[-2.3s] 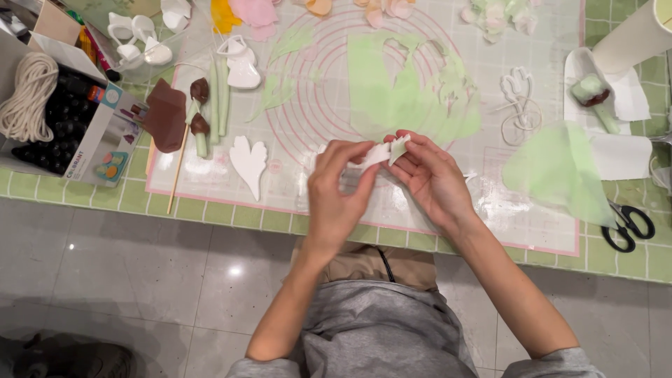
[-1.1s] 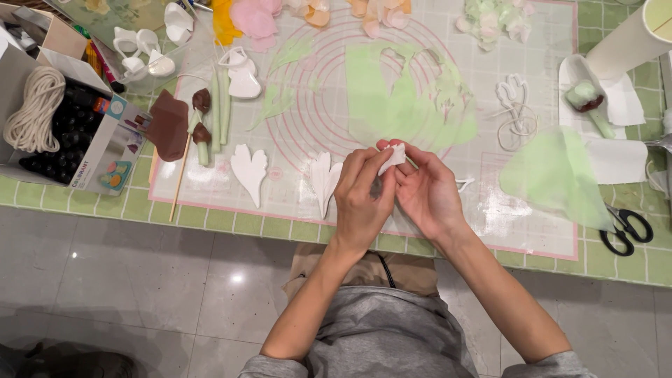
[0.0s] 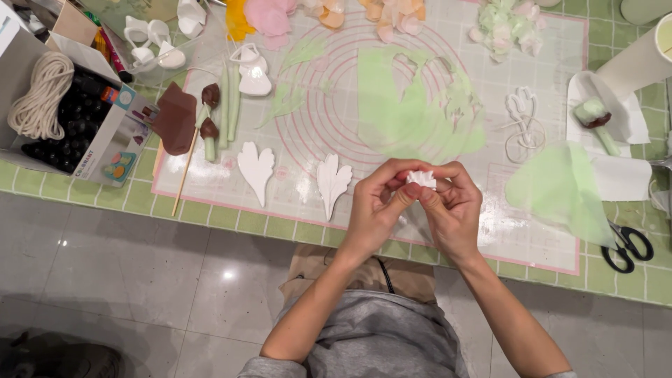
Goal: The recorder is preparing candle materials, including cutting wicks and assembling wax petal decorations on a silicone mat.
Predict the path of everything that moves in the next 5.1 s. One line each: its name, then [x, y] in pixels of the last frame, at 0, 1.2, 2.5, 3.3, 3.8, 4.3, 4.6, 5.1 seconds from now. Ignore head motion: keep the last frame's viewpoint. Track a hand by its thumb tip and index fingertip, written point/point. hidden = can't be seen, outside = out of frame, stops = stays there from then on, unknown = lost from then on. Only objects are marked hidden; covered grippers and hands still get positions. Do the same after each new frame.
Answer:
small white leaf veiner mold half: [418, 178] [400, 192] [384, 131] [375, 123] [363, 139] [374, 137] [369, 133] [375, 160]
small white leaf veiner mold half: [425, 180] [408, 192] [389, 130] [401, 139] [414, 154] [406, 164] [420, 155] [446, 159]
left hand: [419, 182]/[423, 166] [401, 191]/[403, 190] [386, 132]/[386, 137] [378, 138]/[373, 130] [349, 135]/[374, 141] [368, 147]/[372, 137] [375, 146]/[362, 138] [388, 169]/[372, 144]
right hand: [424, 189]/[428, 175] [411, 197]/[406, 171] [393, 135]/[387, 119] [418, 131]/[395, 123] [380, 166]/[399, 149] [377, 165]/[385, 152] [396, 144]/[388, 149] [423, 139]/[415, 135]

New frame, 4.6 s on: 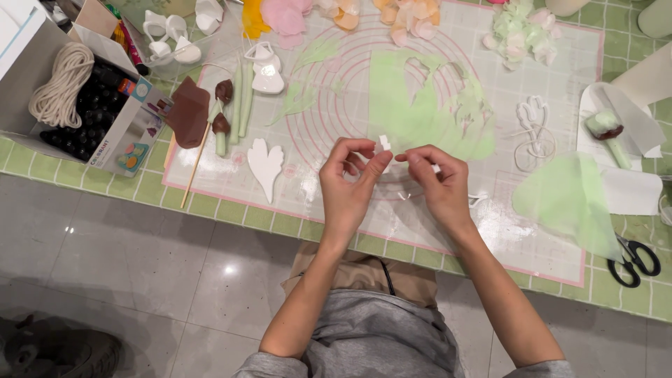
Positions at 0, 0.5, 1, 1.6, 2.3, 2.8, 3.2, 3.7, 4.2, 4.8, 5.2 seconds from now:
small white leaf veiner mold half: [384, 145] [389, 173] [393, 200] stops
small white leaf veiner mold half: [435, 169] [461, 174] [435, 185] [447, 178] [493, 207] [456, 219] stops
small white leaf outline cutter: [476, 200] [476, 200] [476, 200] hidden hidden [468, 193] [476, 192] [459, 157] [477, 138] stops
small green wax leaf: hidden hidden [402, 147] [316, 91] hidden hidden hidden hidden hidden hidden hidden
left hand: [390, 158]/[377, 149] [402, 181]/[387, 156] [393, 143]/[398, 142] [321, 73]/[321, 75] [324, 46]/[325, 39] [450, 186]/[455, 180] [464, 203]/[473, 188] [444, 157]/[448, 146] [467, 136]/[472, 127] [458, 148]/[467, 138] [461, 147]/[458, 148]
right hand: [411, 156]/[401, 161] [438, 153]/[430, 149] [410, 168]/[402, 164] [419, 168]/[413, 159] [467, 207]/[460, 183] [477, 209]/[477, 202] [484, 201]/[482, 189] [450, 178]/[446, 185] [486, 146]/[488, 133] [465, 158]/[477, 135] [469, 159]/[476, 145]

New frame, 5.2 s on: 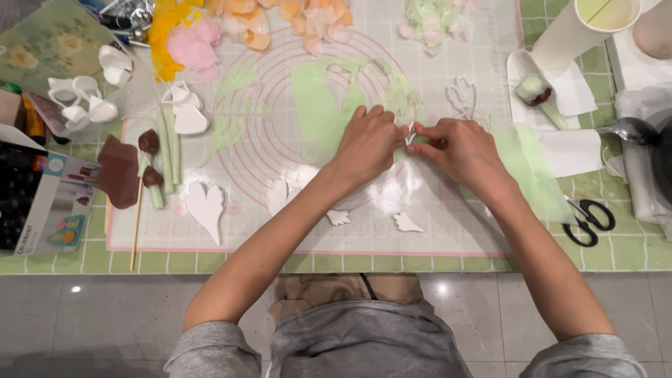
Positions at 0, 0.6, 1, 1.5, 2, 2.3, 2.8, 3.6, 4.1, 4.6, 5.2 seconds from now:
left hand: [401, 140]/[400, 140] [397, 153]/[391, 152] [398, 142]/[394, 133] [405, 138]/[406, 123] [404, 149]/[406, 125] [409, 143]/[406, 131] [410, 140]/[405, 130] [389, 143]/[399, 140] [393, 144]/[409, 124] [393, 155]/[404, 127] [396, 158]/[402, 132]
right hand: [411, 151]/[417, 134] [406, 155]/[410, 146] [408, 157]/[413, 136] [414, 153]/[409, 143] [415, 146]/[414, 149] [419, 148]/[416, 150] [417, 146]/[412, 146] [424, 128]/[426, 126] [419, 127]/[425, 114] [415, 128]/[418, 105] [415, 125]/[415, 106]

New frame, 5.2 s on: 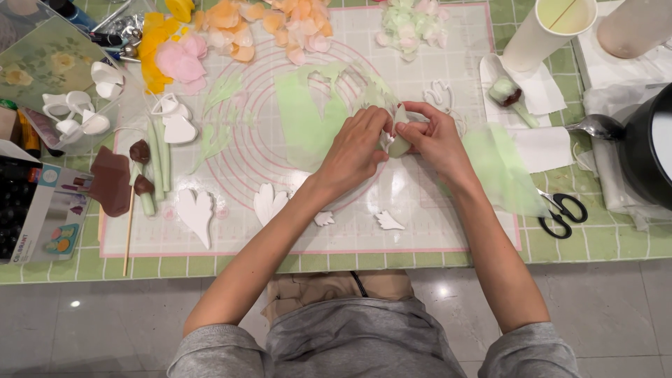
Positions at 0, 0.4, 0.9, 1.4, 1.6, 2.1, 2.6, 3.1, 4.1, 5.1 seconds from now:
small white leaf outline cutter: [388, 140] [387, 136] [387, 138] [391, 136] [391, 136] [388, 137] [388, 139] [385, 158] [381, 137] [384, 139]
left hand: [382, 158]/[386, 132] [379, 151]/[386, 116] [371, 141]/[373, 108] [376, 133]/[372, 105] [375, 133]/[372, 108] [377, 128]/[370, 107] [375, 133]/[381, 120] [383, 168]/[386, 155] [374, 145]/[374, 133] [373, 134]/[378, 132]
right hand: [400, 125]/[400, 107] [387, 148]/[397, 97] [383, 151]/[402, 93] [381, 148]/[407, 89] [382, 141]/[405, 90] [382, 156]/[412, 88] [382, 158]/[400, 95] [402, 143]/[407, 93] [400, 139]/[388, 131] [396, 145]/[396, 109]

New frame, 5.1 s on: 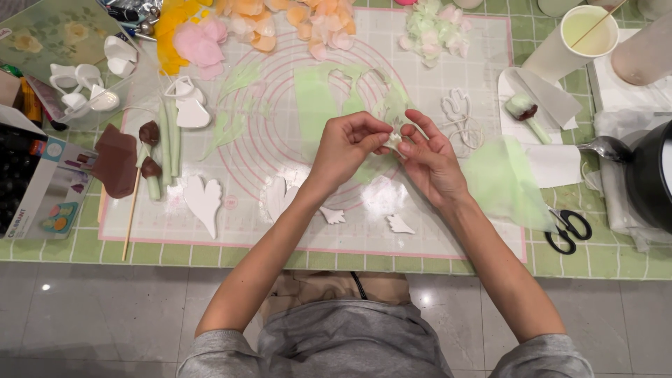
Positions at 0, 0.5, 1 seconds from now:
small white leaf outline cutter: [394, 141] [396, 149] [389, 153]

